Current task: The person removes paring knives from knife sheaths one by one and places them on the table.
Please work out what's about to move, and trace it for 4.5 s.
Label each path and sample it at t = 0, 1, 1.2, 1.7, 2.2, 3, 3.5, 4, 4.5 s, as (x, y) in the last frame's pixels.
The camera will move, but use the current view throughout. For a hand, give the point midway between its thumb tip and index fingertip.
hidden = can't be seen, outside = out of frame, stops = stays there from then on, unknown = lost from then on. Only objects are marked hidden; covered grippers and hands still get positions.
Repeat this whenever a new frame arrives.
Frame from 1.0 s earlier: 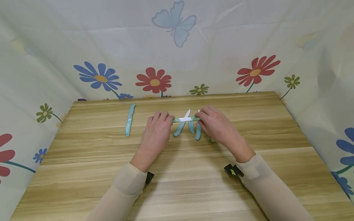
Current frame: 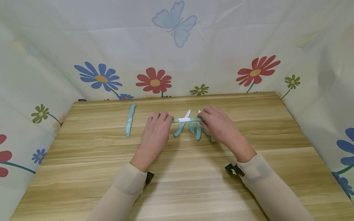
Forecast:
green-handled paring knife: (178, 120) (176, 120) (175, 120) (173, 119) (172, 118) (168, 117) (166, 116) stops
green knife sheath: (197, 119) (199, 118) (200, 118) (201, 118) (201, 119) (188, 116) (180, 115) (175, 114) hidden
left hand: (167, 121) (165, 121) (164, 121) (163, 120) (163, 121) (161, 122) stops
right hand: (195, 120) (198, 118) (199, 118) (199, 119) (198, 120) (187, 120) (181, 120) (175, 120) (171, 120)

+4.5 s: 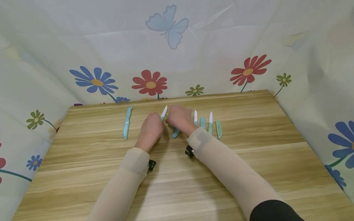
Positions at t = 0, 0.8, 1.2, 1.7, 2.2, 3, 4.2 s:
green-handled paring knife: (161, 118) (164, 120) (166, 121) (169, 121) stops
blue-handled paring knife: (176, 131) (176, 131) (176, 136) (179, 136) (180, 136) hidden (181, 123)
left hand: (156, 122) (158, 123) (160, 123) (163, 125) (162, 123) (151, 116) (127, 109)
right hand: (167, 121) (169, 123) (170, 123) (172, 122) (171, 123) (166, 122) (157, 132)

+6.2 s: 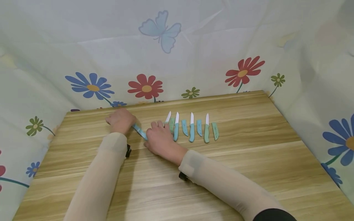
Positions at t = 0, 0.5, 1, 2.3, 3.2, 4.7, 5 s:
blue-handled paring knife: (134, 126) (135, 126) (135, 125) (147, 123) (162, 123) (173, 125) (173, 125)
blue knife sheath: (142, 133) (142, 133) (143, 132) (156, 130) (174, 125) (186, 124) (186, 124)
left hand: (128, 121) (128, 121) (128, 119) (134, 116) (145, 117) (156, 123) (156, 123)
right hand: (146, 141) (147, 138) (149, 137) (159, 133) (177, 126) (189, 124) (188, 124)

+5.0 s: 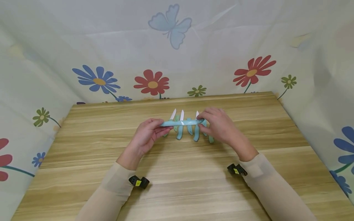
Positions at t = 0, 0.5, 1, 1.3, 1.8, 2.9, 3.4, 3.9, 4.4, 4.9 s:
left hand: (161, 120) (161, 120) (161, 117) (163, 116) (172, 123) (171, 124) (171, 125) (172, 126) (174, 127) (174, 128)
right hand: (194, 122) (193, 122) (193, 122) (193, 122) (192, 122) (191, 123) (191, 124) (183, 124) (183, 126) (183, 128)

